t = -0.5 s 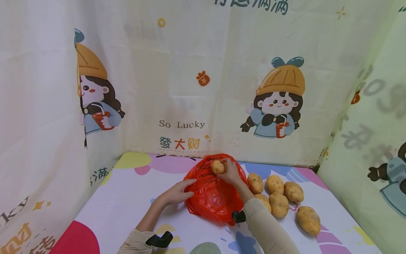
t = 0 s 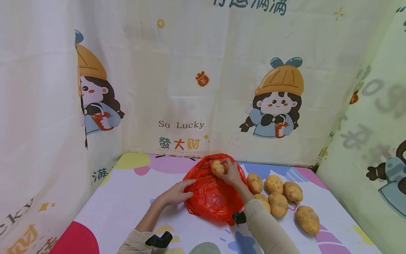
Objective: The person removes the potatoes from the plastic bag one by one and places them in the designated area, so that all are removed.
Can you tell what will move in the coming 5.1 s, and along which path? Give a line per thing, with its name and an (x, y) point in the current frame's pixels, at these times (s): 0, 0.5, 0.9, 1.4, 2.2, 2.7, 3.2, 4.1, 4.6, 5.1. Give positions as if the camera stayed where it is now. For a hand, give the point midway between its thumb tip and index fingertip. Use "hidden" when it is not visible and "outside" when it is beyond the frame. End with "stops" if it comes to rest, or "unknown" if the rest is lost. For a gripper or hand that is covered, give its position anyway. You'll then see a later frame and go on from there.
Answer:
yellow-brown potato: (218, 168) (220, 167) (222, 165) (226, 164) (241, 166) (256, 170) (270, 174) (300, 181) (321, 190) (331, 203)
right hand: (220, 171) (222, 169) (224, 168) (228, 167) (244, 171) (261, 173) (275, 177) (306, 185) (327, 194) (336, 205)

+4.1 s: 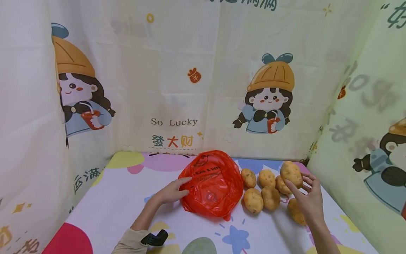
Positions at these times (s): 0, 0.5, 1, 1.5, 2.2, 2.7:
yellow-brown potato: (291, 175) (311, 183) (320, 195) (322, 207) (321, 209) hidden
right hand: (297, 179) (317, 186) (326, 197) (329, 208) (331, 213) unknown

